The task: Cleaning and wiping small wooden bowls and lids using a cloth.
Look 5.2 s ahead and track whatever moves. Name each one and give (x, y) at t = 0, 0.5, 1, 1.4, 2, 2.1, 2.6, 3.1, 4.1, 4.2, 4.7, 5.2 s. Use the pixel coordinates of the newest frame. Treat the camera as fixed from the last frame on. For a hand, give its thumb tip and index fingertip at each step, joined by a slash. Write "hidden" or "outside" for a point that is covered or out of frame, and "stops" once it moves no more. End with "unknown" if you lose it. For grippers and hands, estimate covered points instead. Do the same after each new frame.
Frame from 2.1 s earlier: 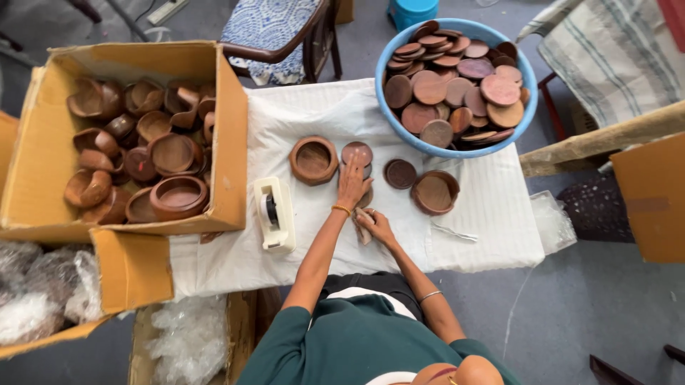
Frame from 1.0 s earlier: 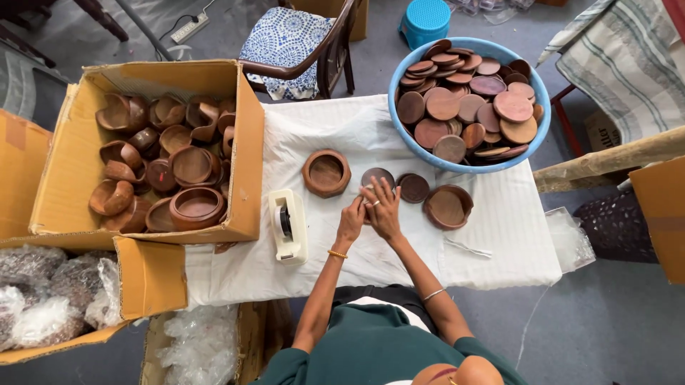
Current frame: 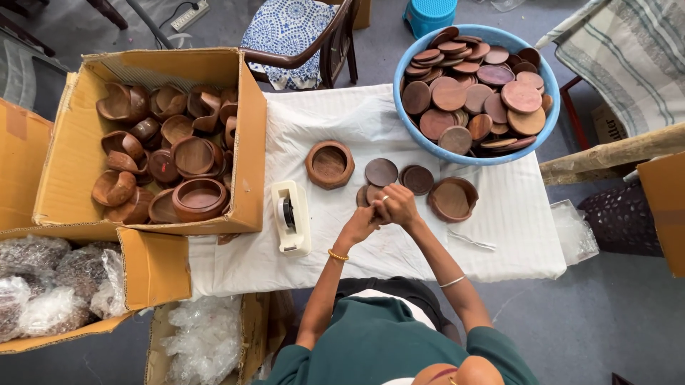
reddish-brown round wooden lid: (378, 211) (377, 206) (388, 196) (383, 204) (390, 206) (383, 209) (382, 195) (376, 200) (386, 198) (386, 195) (382, 202) (372, 206)
small beige cloth: (388, 184) (392, 182) (396, 180) hidden hidden hidden hidden (370, 193) (397, 178) (399, 178) (391, 187) (394, 186)
left hand: (381, 222)/(379, 218) (380, 219)/(378, 216) (389, 211)/(387, 200) (388, 215)/(384, 205) (398, 218)/(391, 199) (388, 219)/(387, 209) (386, 203)/(383, 190) (378, 212)/(378, 210) (389, 212)/(387, 197) (390, 212)/(388, 196) (385, 212)/(386, 196) (382, 220)/(379, 215)
right hand: (372, 199)/(379, 198) (379, 196)/(377, 191) (411, 170)/(393, 183) (391, 185)/(389, 191) (412, 174)/(403, 186) (401, 182)/(396, 190) (407, 175)/(388, 189) (372, 190)/(373, 196) (407, 172)/(392, 184) (412, 171)/(394, 182) (398, 180)/(387, 184) (377, 195)/(376, 201)

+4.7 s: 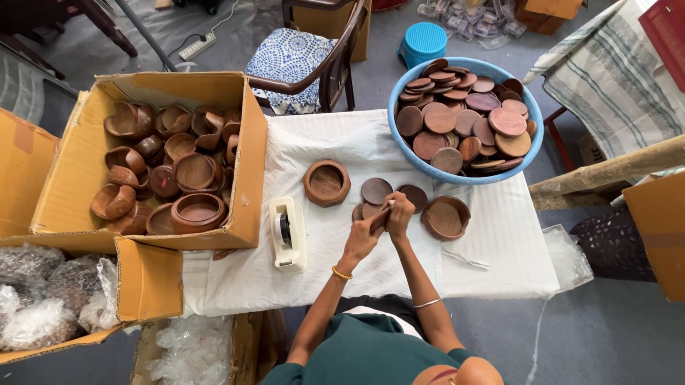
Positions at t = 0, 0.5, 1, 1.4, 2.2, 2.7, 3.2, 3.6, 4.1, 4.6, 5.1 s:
reddish-brown round wooden lid: (379, 218) (370, 222) (379, 216) (373, 210) (357, 192) (355, 205) (357, 209) (370, 189) (357, 196) (363, 199) (356, 194)
small beige cloth: (389, 203) (391, 202) (394, 201) (378, 195) (371, 205) (366, 211) (356, 197) (355, 191) (384, 190) (363, 210) (356, 210)
left hand: (383, 228)/(383, 213) (379, 236)/(376, 232) (382, 228)/(383, 210) (368, 208)/(374, 199) (330, 186)/(352, 174) (343, 195)/(358, 184) (344, 191)/(368, 182) (347, 175)/(369, 165) (338, 184)/(359, 172) (349, 185)/(370, 176) (339, 186)/(354, 172)
right hand: (395, 196)/(384, 200) (375, 209)/(374, 216) (408, 193)/(389, 202) (390, 193)/(380, 193) (356, 213)/(352, 191) (364, 205)/(363, 188) (365, 205)/(358, 187) (358, 205)/(353, 193) (379, 194)/(389, 182) (358, 206)/(367, 204) (355, 216)/(363, 199)

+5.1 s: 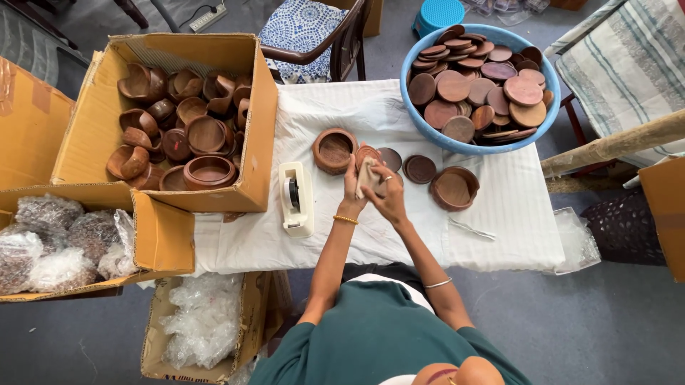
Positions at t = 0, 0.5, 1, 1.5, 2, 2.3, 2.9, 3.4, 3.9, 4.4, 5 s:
small beige cloth: (367, 176) (386, 161) (371, 155) (369, 152) (379, 160) (365, 173) (355, 154) (366, 164) (373, 160) (374, 151) (373, 154)
left hand: (351, 154)/(366, 141) (353, 152)/(371, 141) (357, 150)/(380, 140) (353, 150)/(373, 139) (341, 146)/(357, 133) (337, 148)/(358, 138) (344, 147)/(365, 140) (336, 153)/(357, 135) (340, 150)/(360, 136) (350, 154)/(371, 145) (344, 152)/(365, 140)
right hand: (365, 183)/(375, 166) (389, 169)/(387, 154) (374, 167)/(371, 151) (373, 163)/(368, 148) (383, 166)/(378, 150) (367, 179)/(360, 167) (358, 164)/(353, 149) (368, 173)/(368, 157) (373, 169)/(372, 153) (372, 161)/(373, 146) (373, 162)/(377, 142)

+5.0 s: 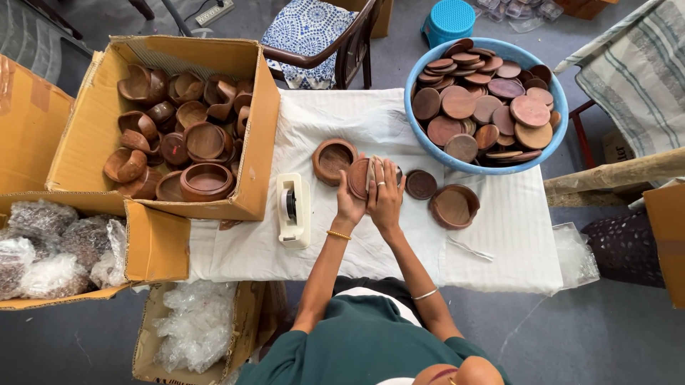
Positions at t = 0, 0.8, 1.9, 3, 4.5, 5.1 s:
reddish-brown round wooden lid: (363, 178) (362, 179) (362, 191) (366, 196) (375, 188) (364, 184)
small beige cloth: (371, 173) (371, 182) (372, 178) (373, 183) (396, 183) (384, 195)
left hand: (343, 170)/(365, 157) (340, 169)/(361, 153) (367, 203)/(373, 175) (379, 213)/(378, 194) (372, 189)/(371, 177) (356, 180)/(357, 171)
right hand: (371, 181)/(377, 161) (371, 190)/(372, 174) (371, 185)/(372, 170) (375, 191)/(373, 175) (390, 183)/(393, 169) (378, 196)/(390, 181)

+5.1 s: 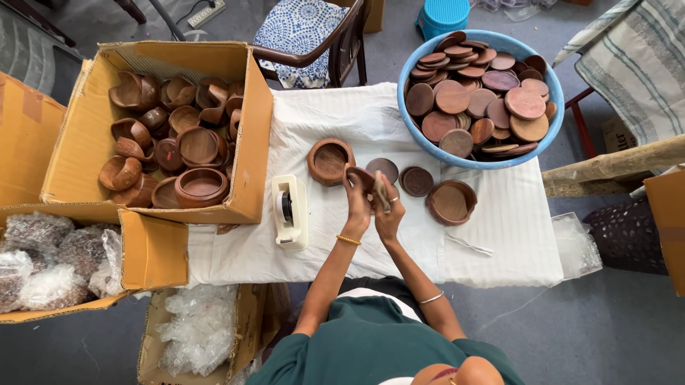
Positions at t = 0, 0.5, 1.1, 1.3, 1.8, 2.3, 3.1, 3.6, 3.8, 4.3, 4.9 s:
reddish-brown round wooden lid: (361, 180) (360, 192) (351, 182) (355, 189) (359, 183) (330, 160) stops
small beige cloth: (381, 190) (365, 181) (356, 191) (351, 186) (372, 185) (369, 216) (383, 220) (383, 218) (387, 220) (404, 206) (381, 178)
light brown round wooden lid: hidden hidden (382, 193) (382, 193) (382, 193) (382, 193) (382, 193) (382, 193) (377, 191) (373, 194) (368, 180)
left hand: (352, 175)/(354, 167) (350, 175)/(373, 168) (339, 172)/(357, 159) (347, 172)/(377, 165) (350, 173)/(366, 162) (334, 163)/(334, 152) (356, 176)/(344, 159) (364, 176)/(349, 158) (388, 203)/(383, 180) (371, 200)/(369, 189) (360, 185)/(358, 175)
right hand: (375, 192)/(386, 176) (367, 180)/(368, 161) (355, 201)/(360, 178) (350, 196)/(353, 172) (365, 189)/(371, 172) (376, 208)/(371, 217) (395, 212)/(384, 214) (395, 211)/(384, 213) (397, 212)/(385, 212) (420, 203)/(408, 194) (380, 183)/(382, 170)

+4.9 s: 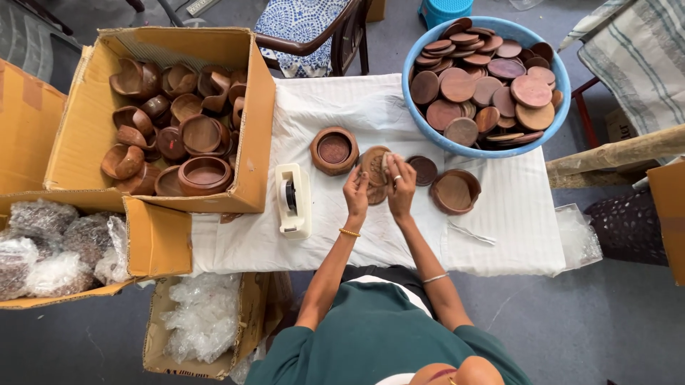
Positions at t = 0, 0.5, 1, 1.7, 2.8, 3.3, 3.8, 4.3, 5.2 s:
small beige cloth: (387, 165) (382, 166) (382, 168) (384, 165) (371, 175) (373, 168) (362, 169) (368, 169) (391, 187)
light brown round wooden lid: (375, 166) (373, 163) (379, 167) (378, 167) (377, 169) (378, 168) (363, 164) (362, 161) (400, 175)
left hand: (365, 173)/(363, 163) (361, 170)/(359, 160) (369, 173)/(366, 163) (369, 171)/(365, 163) (361, 170)/(360, 166) (364, 164)/(371, 163) (339, 157)/(365, 149) (335, 154)/(364, 145) (367, 167)/(392, 158)
right hand: (386, 170)/(388, 156) (382, 172)/(383, 161) (383, 171)/(384, 162) (385, 168)/(383, 158) (372, 186)/(370, 174) (372, 179)/(371, 165) (359, 178)/(358, 165) (365, 178)/(367, 165) (390, 195)/(388, 182)

